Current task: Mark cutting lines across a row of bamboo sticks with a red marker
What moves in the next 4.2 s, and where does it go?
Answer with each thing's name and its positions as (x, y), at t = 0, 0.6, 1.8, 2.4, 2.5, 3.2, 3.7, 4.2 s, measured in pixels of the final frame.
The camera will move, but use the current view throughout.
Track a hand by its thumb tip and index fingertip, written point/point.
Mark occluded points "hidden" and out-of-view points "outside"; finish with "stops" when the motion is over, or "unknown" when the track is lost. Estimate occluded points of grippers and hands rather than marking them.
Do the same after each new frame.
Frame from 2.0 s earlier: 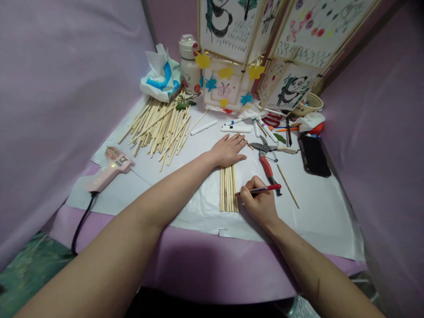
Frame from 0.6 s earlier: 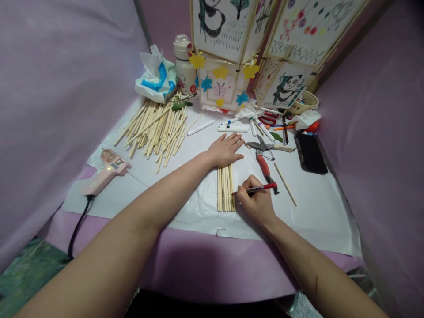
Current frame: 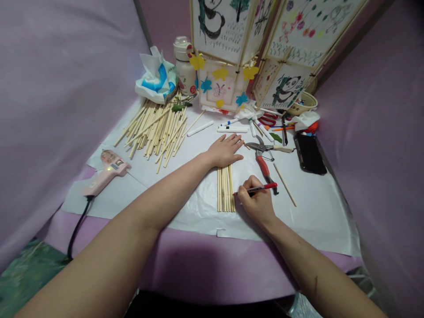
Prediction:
red marker pen: (256, 189) (257, 189) (258, 188) (257, 189) (257, 189) (270, 196) (228, 226) (227, 226)
right hand: (241, 187)/(249, 195) (242, 188)/(250, 195) (243, 187)/(250, 195) (242, 187)/(249, 195) (242, 188)/(250, 195) (253, 186)/(248, 185) (214, 243)/(213, 220) (214, 242)/(211, 219)

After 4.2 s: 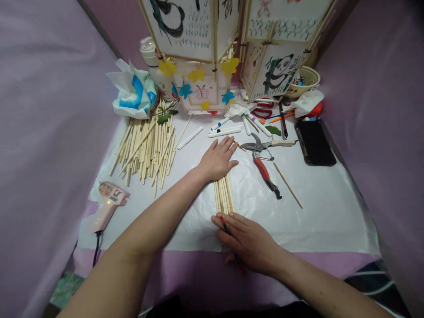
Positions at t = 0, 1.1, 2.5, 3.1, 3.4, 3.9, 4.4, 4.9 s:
red marker pen: (232, 241) (233, 244) (228, 239) (231, 246) (231, 245) (237, 256) (248, 240) (244, 243)
right hand: (220, 260)/(215, 235) (219, 258)/(218, 234) (215, 252)/(215, 235) (218, 251)/(215, 236) (218, 249)/(215, 237) (230, 249)/(217, 248) (242, 229)/(229, 227) (241, 232)/(226, 229)

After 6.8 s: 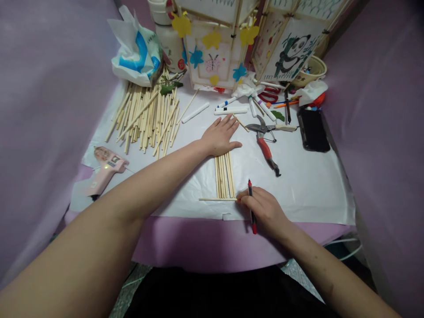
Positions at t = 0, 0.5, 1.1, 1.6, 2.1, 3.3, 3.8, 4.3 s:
red marker pen: (252, 207) (251, 204) (252, 204) (251, 205) (250, 204) (252, 177) (243, 189) (240, 189)
single bamboo stick: (220, 200) (219, 200) (220, 199) (219, 199) (219, 199) (297, 164) stops
right hand: (245, 200)/(239, 206) (241, 197)/(242, 207) (242, 198)/(241, 206) (242, 199)/(239, 204) (243, 199)/(237, 206) (234, 177)/(227, 177) (227, 184)/(233, 190) (225, 184)/(230, 189)

